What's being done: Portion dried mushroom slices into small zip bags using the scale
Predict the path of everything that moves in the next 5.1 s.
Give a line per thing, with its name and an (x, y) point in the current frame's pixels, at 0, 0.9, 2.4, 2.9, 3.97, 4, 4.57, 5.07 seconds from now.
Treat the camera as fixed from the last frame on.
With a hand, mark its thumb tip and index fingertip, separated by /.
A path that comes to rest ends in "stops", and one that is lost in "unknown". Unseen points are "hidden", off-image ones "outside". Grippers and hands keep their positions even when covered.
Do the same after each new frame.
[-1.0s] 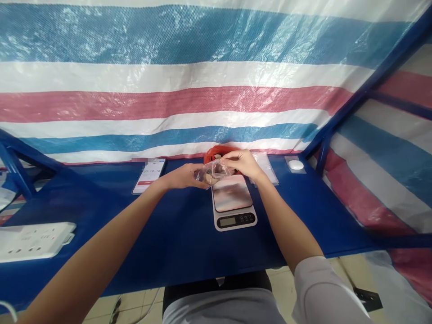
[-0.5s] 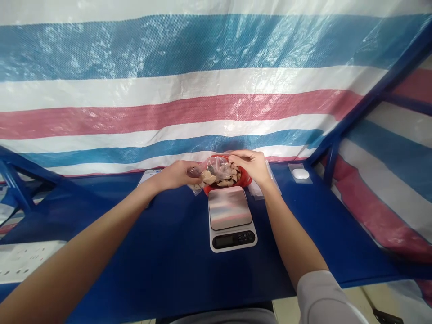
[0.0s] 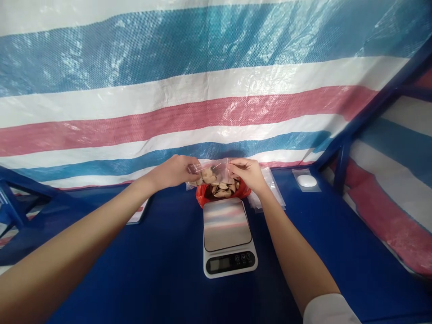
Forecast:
small clear zip bag: (210, 174) (217, 166) (220, 159) (220, 157) (217, 158) stops
left hand: (202, 176)/(200, 175) (205, 161)/(206, 157) (214, 147)/(210, 151) (216, 146)/(211, 149) (211, 152)/(207, 154) (212, 151)/(207, 153) (214, 153)/(210, 156) (210, 155)/(206, 158)
right hand: (226, 166)/(225, 168) (235, 163)/(232, 165) (231, 166)/(231, 170) stops

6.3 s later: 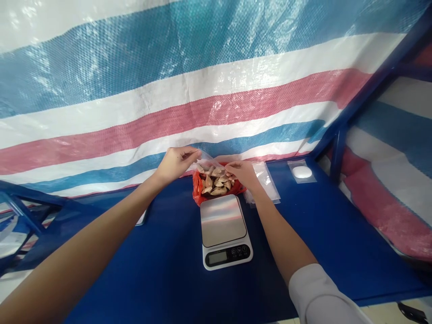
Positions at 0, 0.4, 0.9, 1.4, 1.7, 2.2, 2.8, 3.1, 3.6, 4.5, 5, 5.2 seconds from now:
small clear zip bag: (209, 164) (211, 164) (206, 161) (200, 161) (201, 158) (210, 156) (199, 160) (197, 159) (197, 156) (194, 167) (190, 169) (193, 175)
left hand: (203, 155)/(201, 159) (204, 159)/(200, 159) (194, 156)/(192, 158) (191, 154)/(189, 157) (194, 156)/(192, 157) (199, 153)/(199, 156) (187, 155)/(189, 158) (184, 155)/(186, 157) (182, 153)/(184, 153) (177, 166)/(182, 164) (178, 173)/(181, 166) (182, 169)/(184, 168)
right hand: (224, 167)/(224, 172) (228, 167)/(226, 171) (222, 168)/(221, 171) (216, 170)/(214, 173) (220, 166)/(217, 168) (229, 162)/(226, 163) (218, 167)/(213, 169) (215, 165)/(210, 167) (218, 163)/(215, 163) (218, 171)/(217, 173) (215, 172)/(214, 174) (212, 173)/(211, 172)

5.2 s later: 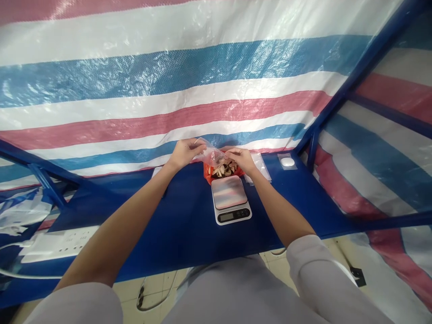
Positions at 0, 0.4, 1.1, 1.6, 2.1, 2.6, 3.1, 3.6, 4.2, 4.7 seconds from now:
small clear zip bag: (213, 155) (211, 157) (220, 171) (233, 173) (255, 172) (261, 165) (257, 166) stops
left hand: (209, 148)/(206, 149) (204, 152)/(203, 155) (208, 171)/(206, 171) (235, 169)/(235, 169) (250, 166)/(249, 166) (262, 178)/(264, 175) (260, 183)/(259, 181) stops
right hand: (226, 154)/(223, 154) (228, 157)/(227, 157) (232, 165)/(231, 165) (240, 167)/(240, 165) (263, 163)/(261, 162) (266, 151)/(267, 152) (259, 153)/(258, 154) (263, 158)/(260, 154) (255, 168)/(250, 164) (254, 166)/(250, 162)

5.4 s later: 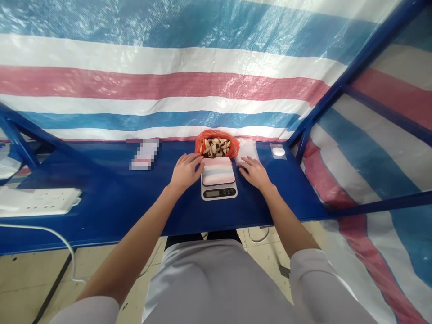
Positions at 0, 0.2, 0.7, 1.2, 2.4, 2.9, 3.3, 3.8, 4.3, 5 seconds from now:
small clear zip bag: (247, 151) (247, 151) (247, 151) (247, 151) (247, 151) (247, 151) (245, 152) (246, 153) (246, 148) (222, 156)
left hand: (203, 163)/(205, 158) (189, 168)/(189, 161) (191, 176)/(188, 164) (192, 176)/(189, 164) (189, 172)/(187, 163) (191, 163)/(189, 155) (192, 164)/(189, 155) (193, 164)/(189, 155) (199, 160)/(202, 154) (212, 152)/(216, 153)
right hand: (241, 169)/(237, 164) (240, 171)/(236, 166) (238, 172)/(235, 165) (238, 173)/(235, 164) (240, 171)/(236, 163) (241, 166)/(239, 158) (241, 164)/(237, 162) (245, 156)/(243, 156) (246, 140)/(243, 140) (224, 144)/(223, 147)

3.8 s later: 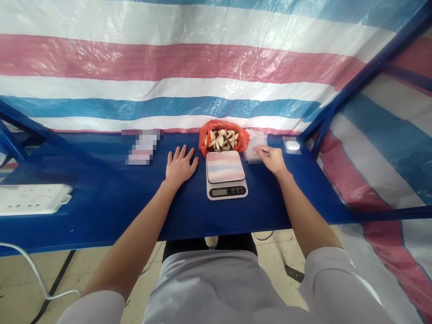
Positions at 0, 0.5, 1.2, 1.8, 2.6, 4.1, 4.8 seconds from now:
small clear zip bag: (256, 147) (259, 140) (231, 149) (223, 150) (192, 163) (206, 158) (210, 159)
left hand: (196, 159)/(193, 149) (205, 154)/(207, 147) (220, 145)/(224, 146) (214, 145)/(210, 139) (194, 151)/(198, 139) (207, 146)/(207, 154) (208, 149)/(205, 155)
right hand: (255, 150)/(253, 150) (261, 129)/(256, 130) (236, 134)/(234, 137) (239, 137)/(236, 139) (205, 141)/(205, 138) (212, 149)/(209, 147) (216, 150)/(216, 151)

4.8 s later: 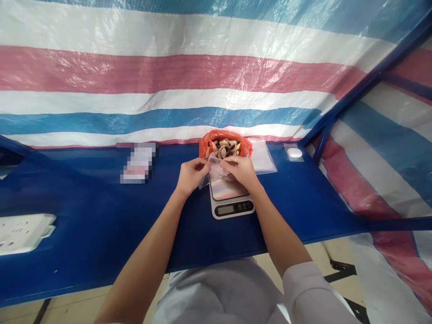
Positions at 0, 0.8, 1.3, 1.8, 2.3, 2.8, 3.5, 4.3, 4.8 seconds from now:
small clear zip bag: (215, 172) (216, 172) (216, 167) (215, 169) (212, 168) (206, 161) (209, 159) (211, 157) (211, 161)
left hand: (212, 163)/(209, 169) (229, 185)/(213, 147) (216, 175)/(214, 150) (226, 179)/(211, 148) (219, 171)/(210, 151) (214, 165)/(204, 148) (216, 162)/(208, 144) stops
right hand: (221, 163)/(220, 164) (218, 163)/(217, 163) (222, 161)/(221, 162) (216, 164)/(215, 165) (215, 162)/(216, 165) (225, 148)/(222, 148) (220, 152)/(215, 148) (226, 149)/(218, 144) (223, 146)/(219, 137)

